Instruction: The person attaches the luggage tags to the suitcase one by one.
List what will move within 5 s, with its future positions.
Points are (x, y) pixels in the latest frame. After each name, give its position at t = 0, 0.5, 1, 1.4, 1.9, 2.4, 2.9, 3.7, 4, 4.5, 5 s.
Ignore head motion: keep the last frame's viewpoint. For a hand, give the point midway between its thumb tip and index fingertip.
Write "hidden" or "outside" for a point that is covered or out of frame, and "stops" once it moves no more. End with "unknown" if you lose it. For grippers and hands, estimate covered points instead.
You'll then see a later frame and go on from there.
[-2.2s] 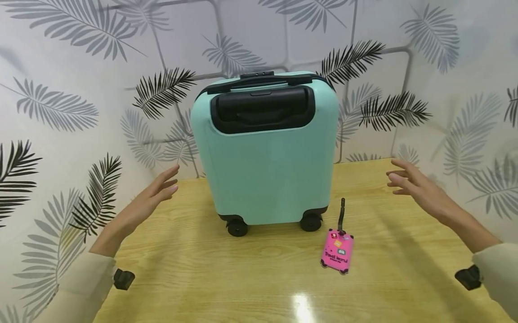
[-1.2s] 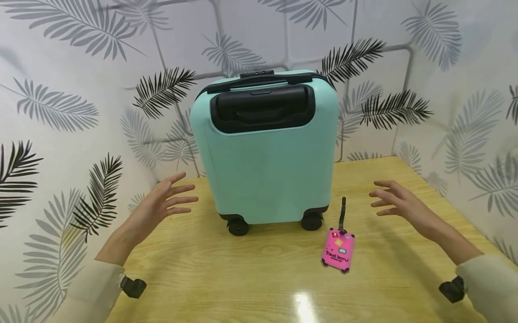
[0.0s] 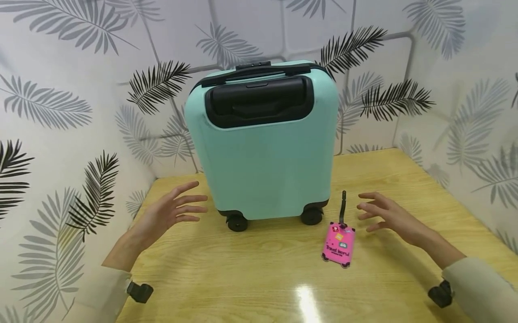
pink luggage tag: (339, 244) (339, 244) (339, 244) (339, 244) (338, 244) (337, 246) (341, 242) (341, 240) (343, 236) (347, 232) (347, 221)
left hand: (196, 185) (204, 187) (209, 190) (216, 191) (225, 194) (241, 195) (254, 200) (253, 206) (254, 208) stops
right hand: (354, 197) (347, 204) (340, 216) (337, 220) (334, 222) (333, 222) (336, 215) (335, 213) (334, 209) (340, 209) (344, 201)

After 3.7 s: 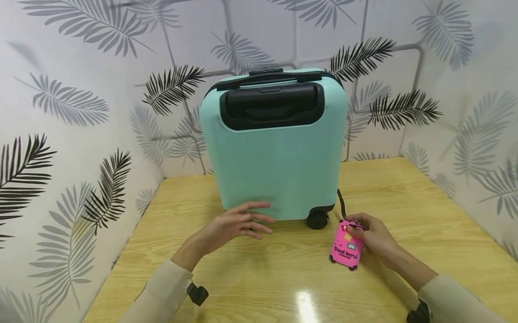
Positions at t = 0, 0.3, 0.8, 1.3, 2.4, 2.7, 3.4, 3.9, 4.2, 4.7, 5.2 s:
pink luggage tag: (347, 245) (349, 241) (354, 236) (354, 225) (356, 205) (357, 203) (361, 195) (352, 190) (346, 185) (339, 178) (329, 172)
left hand: (261, 207) (263, 208) (265, 211) (265, 210) (259, 186) (257, 178) (255, 169) (254, 161) (258, 156) (265, 144) (272, 132)
right hand: (341, 218) (341, 214) (347, 214) (351, 205) (358, 188) (359, 184) (362, 170) (354, 164) (349, 159) (342, 152) (333, 145)

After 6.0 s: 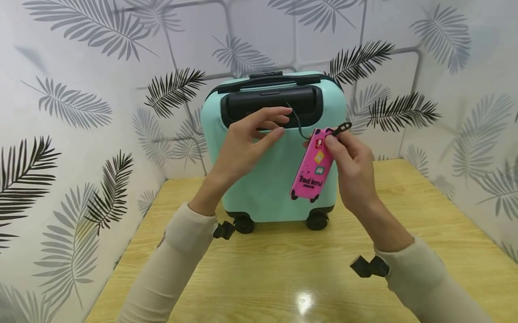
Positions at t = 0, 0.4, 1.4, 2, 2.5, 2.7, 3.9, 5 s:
pink luggage tag: (315, 165) (310, 159) (301, 127) (295, 92) (291, 80) (289, 83) (288, 91) (285, 94)
left hand: (286, 124) (288, 119) (280, 106) (275, 90) (273, 86) (272, 87) (266, 77) (270, 80)
right hand: (318, 140) (311, 133) (307, 106) (303, 77) (297, 67) (295, 70) (290, 76) (286, 78)

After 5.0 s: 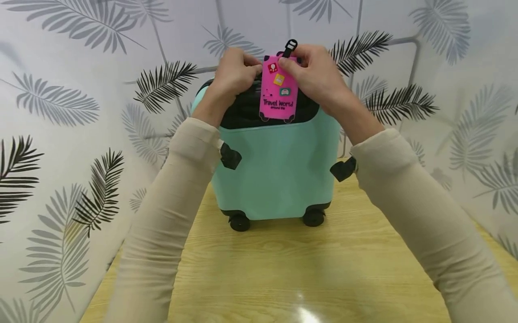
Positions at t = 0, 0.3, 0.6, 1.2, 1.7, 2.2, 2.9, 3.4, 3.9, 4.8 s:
pink luggage tag: (279, 88) (278, 93) (279, 96) (277, 102) (273, 104) (271, 102) (272, 103) (267, 101) stops
left hand: (264, 74) (262, 70) (261, 72) (257, 70) (257, 69) (258, 68) (259, 72) (257, 67) (254, 70) (253, 74)
right hand: (279, 71) (276, 77) (274, 80) (270, 86) (267, 85) (265, 82) (265, 83) (264, 78) (261, 75) (265, 70)

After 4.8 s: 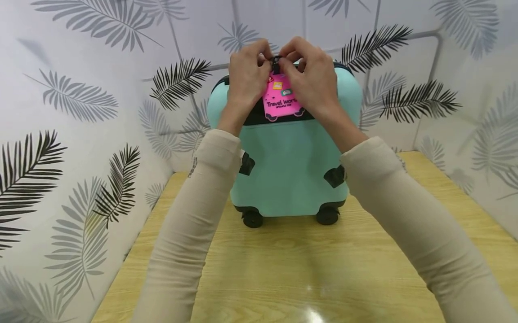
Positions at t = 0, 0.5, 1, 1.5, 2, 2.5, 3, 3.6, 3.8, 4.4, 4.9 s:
left hand: (269, 69) (270, 69) (271, 70) (273, 69) (278, 71) (279, 70) (279, 70) (279, 71) (279, 70) (275, 69) (280, 71)

